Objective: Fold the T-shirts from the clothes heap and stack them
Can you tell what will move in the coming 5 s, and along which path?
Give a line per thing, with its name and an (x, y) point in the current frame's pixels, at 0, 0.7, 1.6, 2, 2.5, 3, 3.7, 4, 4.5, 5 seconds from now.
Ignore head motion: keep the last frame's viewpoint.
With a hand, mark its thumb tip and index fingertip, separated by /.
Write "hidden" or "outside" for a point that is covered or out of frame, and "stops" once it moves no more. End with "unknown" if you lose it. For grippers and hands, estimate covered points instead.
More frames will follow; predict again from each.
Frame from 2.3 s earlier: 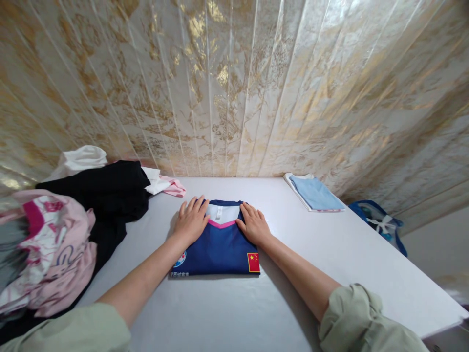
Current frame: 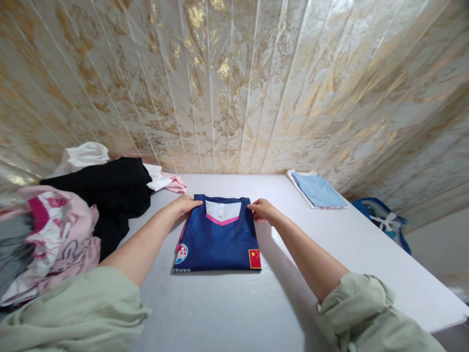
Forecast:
navy jersey with pink V-neck: (218, 238) (218, 237) (225, 242) (270, 241) (270, 235) (289, 223) (324, 178) (319, 179) (315, 181) (322, 183)
left hand: (203, 203)/(197, 208) (202, 199)/(195, 198) (213, 226)/(206, 223) (263, 231)/(257, 231) (267, 220)/(264, 227) (262, 218)/(261, 225) (266, 221)/(266, 232) stops
right hand: (246, 207)/(249, 210) (245, 205)/(248, 203) (252, 227)/(252, 225) (292, 221)/(291, 220) (263, 228)/(269, 226) (293, 213)/(294, 213) (327, 170)/(328, 170) (324, 171)/(326, 171) (319, 175)/(326, 171) (302, 191)/(302, 183)

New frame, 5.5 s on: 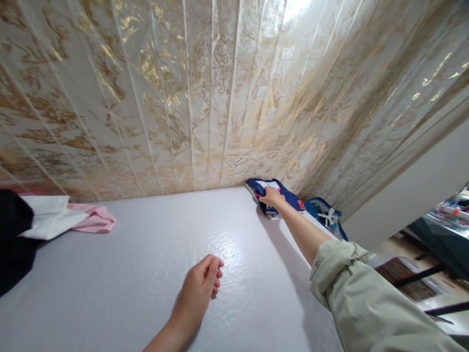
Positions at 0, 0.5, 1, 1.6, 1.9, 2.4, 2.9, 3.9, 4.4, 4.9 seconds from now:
right hand: (261, 197)/(265, 190) (260, 185)/(260, 183) (259, 180)/(263, 184) (252, 182)/(256, 186) (252, 194)/(255, 193) (294, 206)/(293, 209) (287, 200)/(288, 202) (291, 203)/(295, 204) (267, 207)/(267, 204) (270, 208)/(266, 205)

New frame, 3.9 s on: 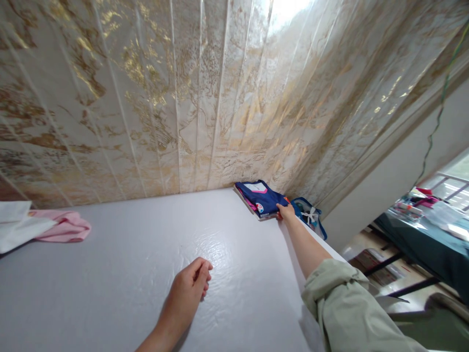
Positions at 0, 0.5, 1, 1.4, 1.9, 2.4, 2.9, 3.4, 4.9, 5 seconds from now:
left hand: (211, 263)/(213, 271) (212, 262)/(214, 272) (211, 263)/(213, 271) (212, 262)/(213, 272) (211, 262)/(214, 273) (211, 262)/(214, 273) (212, 262)/(213, 273) (210, 262)/(213, 272) (49, 271)/(69, 261) outside
right hand: (277, 204)/(281, 204) (255, 208)/(255, 205) (258, 209)/(254, 206) (256, 206)/(254, 206) (250, 198)/(245, 196) (254, 195)/(259, 190) (269, 198)/(279, 197) (257, 202)/(264, 197) (213, 249)/(209, 240) (213, 248)/(209, 240)

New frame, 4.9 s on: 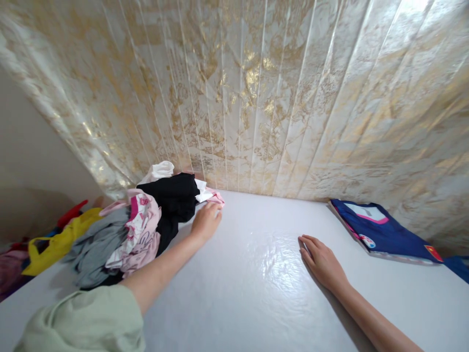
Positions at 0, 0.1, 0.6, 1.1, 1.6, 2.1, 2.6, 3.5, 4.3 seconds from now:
black T-shirt with elephant print: (174, 194) (174, 194) (171, 191) (228, 223) (230, 226) (269, 256) (260, 265) (274, 300) (245, 294)
left hand: (221, 213)/(226, 212) (202, 205)/(206, 199) (196, 181)/(195, 174) (270, 273)/(277, 280) (204, 207)/(206, 206) (191, 207)/(190, 207) (239, 271)/(238, 277) (276, 236)/(273, 240) (218, 220)/(217, 217)
right hand: (302, 249)/(297, 240) (303, 249)/(298, 240) (303, 248)/(298, 241) (303, 248)/(298, 242) (261, 266)/(257, 246) (352, 271)/(344, 257) (341, 257)/(340, 234) (300, 262)/(304, 266) (292, 249)/(290, 250)

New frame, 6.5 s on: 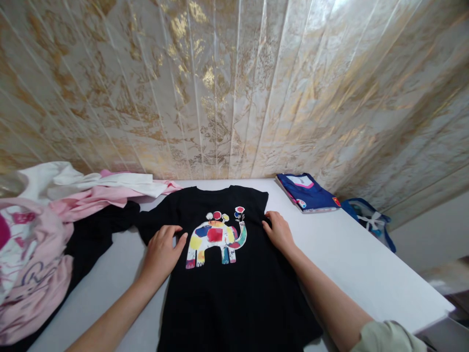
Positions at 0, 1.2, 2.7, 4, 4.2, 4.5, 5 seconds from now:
black T-shirt with elephant print: (226, 266) (225, 267) (223, 264) (222, 269) (222, 269) (222, 269) (227, 276)
left hand: (184, 234)/(181, 232) (158, 237)/(169, 229) (172, 231)/(171, 238) (187, 235)/(184, 225) (178, 226)/(177, 224) (156, 245)/(153, 251) (179, 278)/(183, 277)
right hand: (264, 222)/(264, 217) (275, 214)/(270, 206) (270, 214)/(265, 205) (247, 237)/(243, 223) (250, 234)/(244, 220) (273, 241)/(268, 231) (288, 268)/(283, 258)

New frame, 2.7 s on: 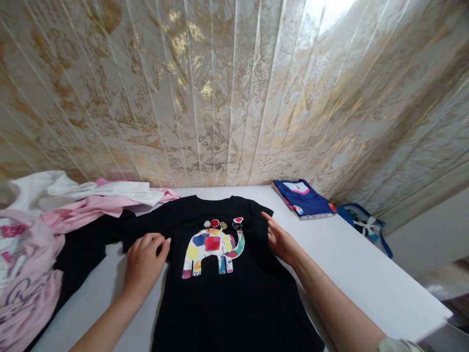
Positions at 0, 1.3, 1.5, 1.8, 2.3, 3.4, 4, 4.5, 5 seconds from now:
black T-shirt with elephant print: (221, 274) (220, 280) (220, 280) (220, 280) (225, 287) (223, 288) (222, 286) (222, 277) (229, 290)
left hand: (169, 241)/(168, 248) (184, 245)/(181, 233) (175, 235)/(175, 233) (153, 256)/(148, 263) (176, 290)/(180, 289) unknown
right hand: (268, 221)/(262, 212) (245, 245)/(241, 230) (248, 242)/(243, 228) (271, 248)/(267, 238) (288, 277)/(282, 266) (304, 337)/(283, 314) (313, 341)/(293, 325) (310, 322)/(298, 309) (319, 301)/(312, 293)

